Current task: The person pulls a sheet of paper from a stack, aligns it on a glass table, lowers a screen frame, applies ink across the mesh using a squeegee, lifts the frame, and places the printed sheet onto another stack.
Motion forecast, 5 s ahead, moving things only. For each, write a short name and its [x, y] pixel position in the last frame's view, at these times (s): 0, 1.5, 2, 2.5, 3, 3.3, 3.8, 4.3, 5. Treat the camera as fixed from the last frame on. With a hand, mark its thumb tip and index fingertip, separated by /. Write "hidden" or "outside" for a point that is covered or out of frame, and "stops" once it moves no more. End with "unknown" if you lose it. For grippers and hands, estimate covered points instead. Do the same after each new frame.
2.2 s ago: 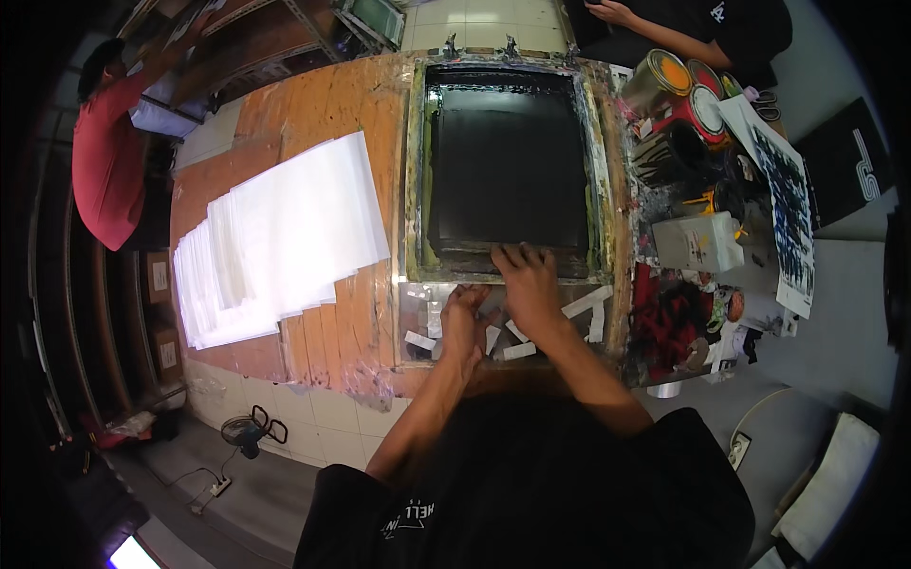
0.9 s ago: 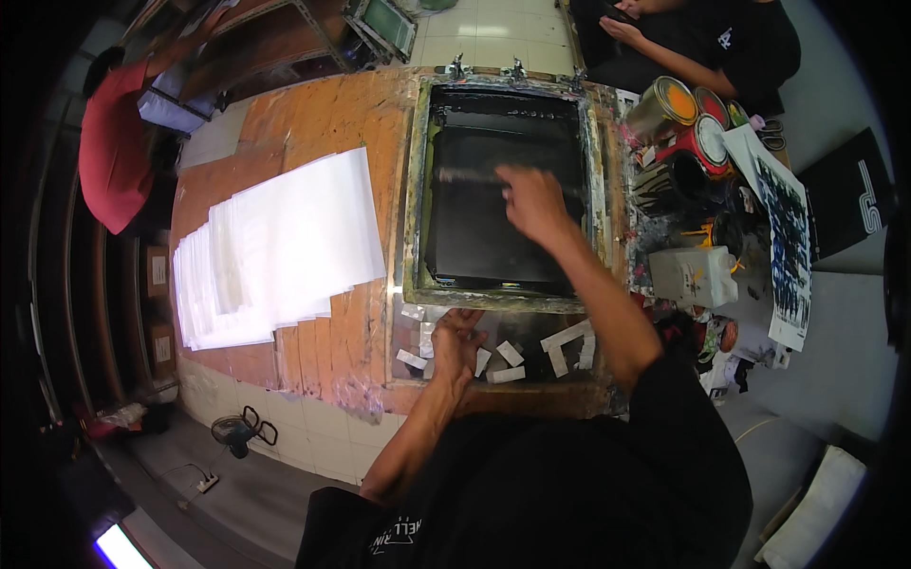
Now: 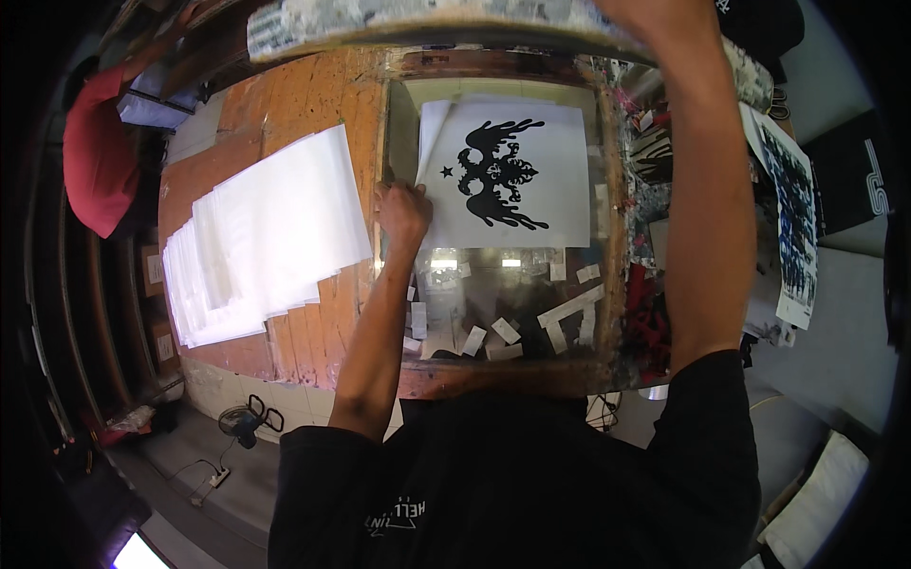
ink-stained screen printing frame: [498, 31] [494, 9] [526, 27] [524, 31] [511, 30] [506, 28] [515, 65] [493, 163] [497, 167]
wooden squeegee: hidden outside hidden hidden hidden hidden hidden [510, 116] [495, 251]
white paper sheet: [504, 174] [223, 225] [223, 225] [223, 225] [223, 225] [223, 225] [223, 225] [223, 225] hidden
white paper sheet: [289, 209] [293, 236] [449, 203] [505, 171] [501, 174] [501, 176] [499, 179] hidden hidden
left hand: [414, 183]/[400, 189] [364, 230]/[365, 235] [502, 204]/[480, 169] [546, 204]/[533, 164] [538, 238]/[527, 198] [538, 241]/[528, 200] [527, 232]/[501, 183] [458, 281]/[462, 288] [459, 291]/[461, 284]
right hand: outside outside outside outside outside outside outside [515, 130]/[497, 105] [496, 275]/[478, 239]

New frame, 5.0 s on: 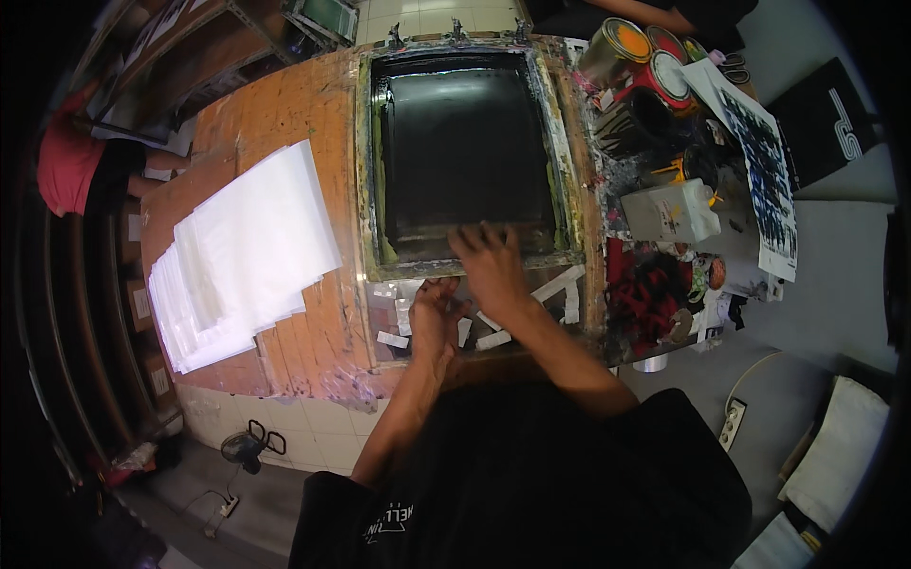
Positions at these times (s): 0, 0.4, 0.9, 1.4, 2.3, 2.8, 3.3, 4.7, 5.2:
ink-stained screen printing frame: [467, 159] [465, 158] [464, 156] [459, 157] hidden hidden outside [469, 15] [466, 20]
wooden squeegee: [473, 240] [474, 242] [465, 173] [461, 149] hidden hidden outside hidden hidden
white paper sheet: hidden hidden hidden hidden [472, 169] [386, 126] [214, 226] [195, 243] [195, 243]
white paper sheet: [263, 222] [263, 222] [263, 222] [263, 222] [263, 222] [263, 222] [263, 222] [474, 162] [478, 164]
left hand: [441, 284]/[443, 277] [438, 284]/[440, 270] [444, 292]/[440, 273] [443, 295]/[434, 281] [395, 184]/[379, 191] [306, 163]/[306, 175] [175, 265]/[156, 273] [529, 190]/[526, 158] [515, 224]/[496, 189]
right hand: [475, 264]/[455, 230] [474, 261]/[456, 235] [462, 192]/[445, 163] [468, 164]/[448, 144] unknown

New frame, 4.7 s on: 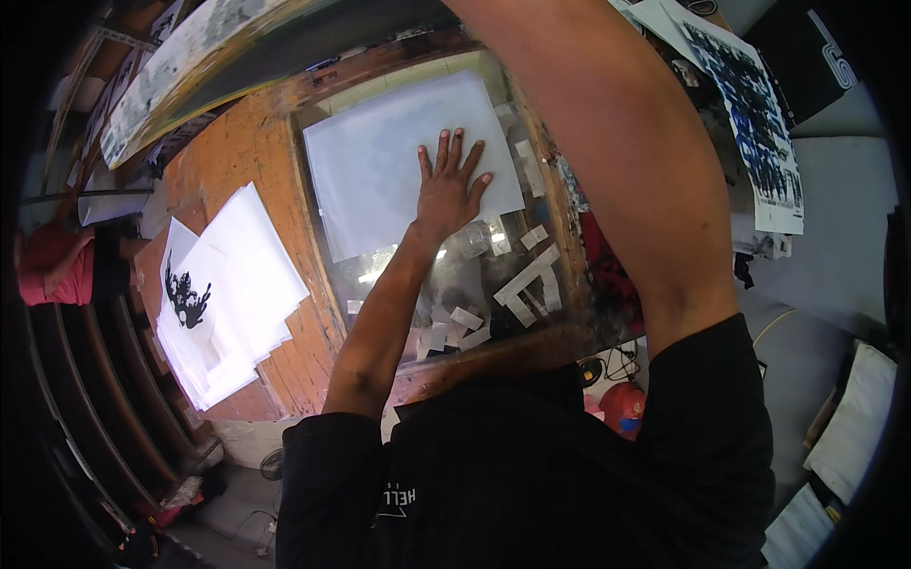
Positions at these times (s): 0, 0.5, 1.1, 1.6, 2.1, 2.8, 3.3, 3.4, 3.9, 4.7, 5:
ink-stained screen printing frame: [313, 36] [318, 39] [307, 40] [350, 90] [407, 154] [407, 154] [407, 154] [406, 156] [413, 156] [408, 157] [400, 154]
wooden squeegee: hidden hidden hidden hidden [406, 96] [392, 95] [422, 194] [434, 242] [438, 250] [397, 112] [408, 221]
white paper sheet: [411, 164] [416, 165] [414, 166] [390, 184] hidden hidden hidden hidden hidden hidden hidden
left hand: [486, 176]/[477, 142] [478, 214]/[451, 181] [479, 215]/[452, 181] [441, 224]/[402, 185] [406, 281]/[415, 282] [413, 288]/[417, 291] [417, 285]/[418, 276] [415, 287]/[419, 274] [415, 286]/[417, 273] [417, 297]/[413, 278] [409, 299]/[404, 289]
right hand: outside outside outside outside [421, 112]/[388, 92] [398, 106]/[375, 93] [435, 214]/[400, 188] [448, 261]/[413, 234] [448, 274]/[418, 249] [402, 127]/[380, 113] [438, 241]/[403, 219]

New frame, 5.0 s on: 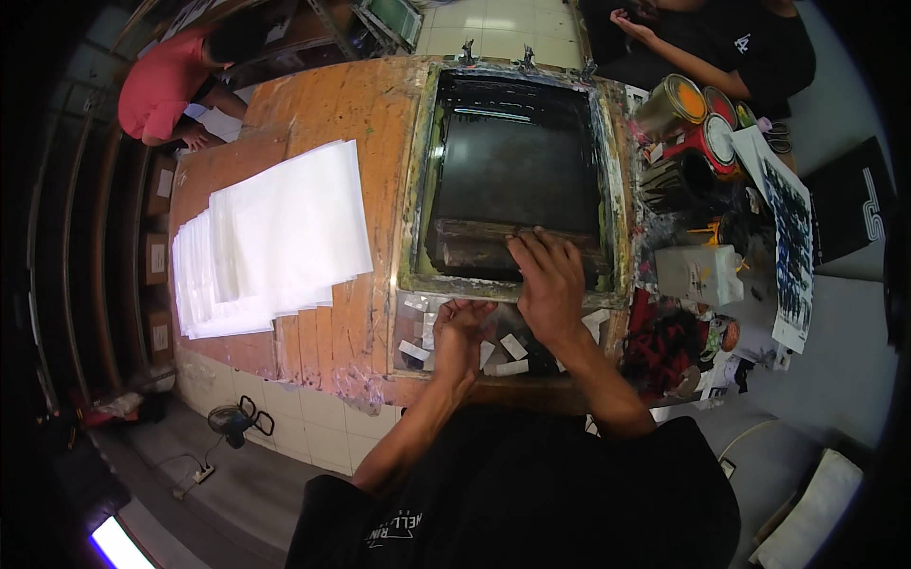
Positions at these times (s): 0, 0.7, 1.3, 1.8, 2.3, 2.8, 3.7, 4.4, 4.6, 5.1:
ink-stained screen printing frame: [515, 181] [536, 49] [534, 21] [552, 27] [549, 38] [547, 50] [557, 52] [528, 180] [515, 185] [514, 184]
wooden squeegee: [515, 242] hidden hidden outside hidden hidden hidden [532, 209] [529, 177] [521, 183]
white paper sheet: hidden [511, 196] [396, 160] [244, 205] stops
white paper sheet: [290, 218] [290, 218] [290, 218] [290, 218] [352, 228] [524, 189] [534, 196] hidden hidden hidden
left hand: [475, 311]/[471, 300] [441, 195]/[423, 198] [324, 184]/[321, 193] [296, 237]/[279, 236] [408, 242]/[395, 234] [561, 232]/[559, 199] [549, 260]/[539, 226] [465, 297]/[474, 291] [469, 295]/[474, 299] [481, 305]/[477, 303]
right hand: [533, 269]/[514, 238] outside outside outside outside outside outside [544, 225]/[525, 188] [536, 190]/[518, 160] [517, 199]/[503, 175]

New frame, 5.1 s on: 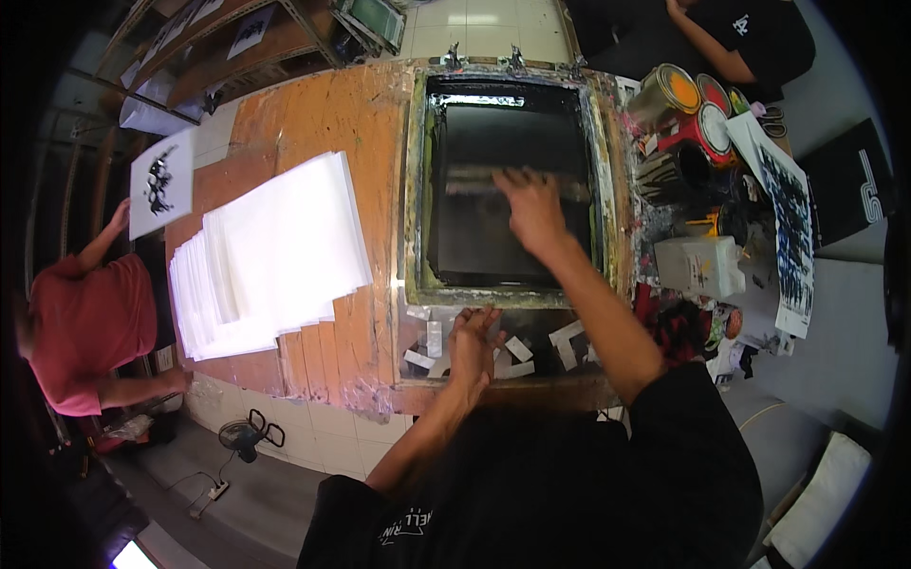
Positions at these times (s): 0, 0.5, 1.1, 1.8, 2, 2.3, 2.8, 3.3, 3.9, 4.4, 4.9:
ink-stained screen printing frame: [510, 185] [509, 187] [508, 187] [518, 181] [530, 171] [563, 83] [548, 66] [529, 9] [537, 18] [529, 46] [549, 46]
wooden squeegee: [517, 184] [512, 263] [510, 193] [516, 259] [522, 220] [541, 127] [561, 2] outside outside hidden hidden
white paper sheet: hidden hidden hidden hidden hidden [507, 194] [491, 182] [270, 202] [226, 201] stops
white paper sheet: [286, 235] [286, 235] [286, 235] [286, 235] [286, 235] [286, 235] [286, 235] [286, 235] [292, 253] [404, 233] [517, 188]
left hand: [483, 310]/[479, 308] [476, 305]/[478, 297] [481, 321]/[479, 302] [479, 323]/[468, 309] [467, 305]/[467, 293] [424, 210]/[403, 219] [408, 175]/[419, 181] [213, 242]/[211, 250] [363, 258]/[350, 262] [467, 239]/[450, 214] [556, 251]/[564, 214]
right hand: [514, 200]/[498, 177] [517, 284]/[497, 255] [508, 210]/[490, 181] [532, 284]/[505, 252] [547, 248]/[527, 210] outside outside outside outside outside outside

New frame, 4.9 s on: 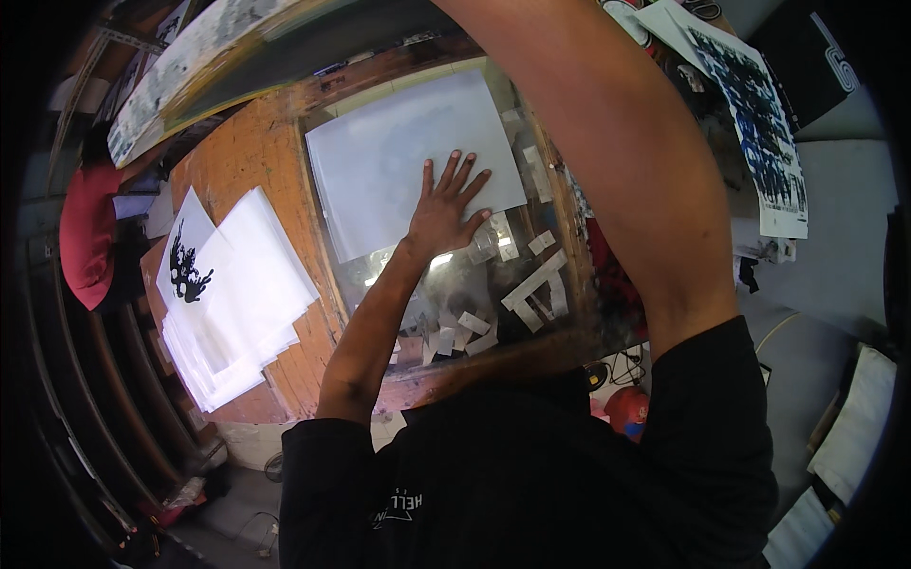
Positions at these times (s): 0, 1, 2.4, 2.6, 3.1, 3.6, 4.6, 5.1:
ink-stained screen printing frame: [320, 31] [326, 37] [419, 160] [409, 163] [419, 160] [421, 163] [394, 167] hidden
wooden squeegee: hidden hidden [399, 81] [412, 143] [442, 237] [442, 233] [402, 224] hidden
white paper sheet: [414, 164] [426, 171] hidden hidden hidden hidden hidden [406, 180]
left hand: [488, 211]/[486, 170] [487, 218]/[470, 185] [420, 293]/[424, 294] [421, 297]/[423, 291] [418, 289]/[422, 281] [426, 303]/[422, 283] [395, 306]/[388, 293] [357, 205]/[345, 213]
right hand: outside outside [405, 97]/[378, 84] [426, 162]/[390, 140] [445, 253]/[423, 234] [447, 251]/[419, 226] [438, 231]/[394, 207] unknown

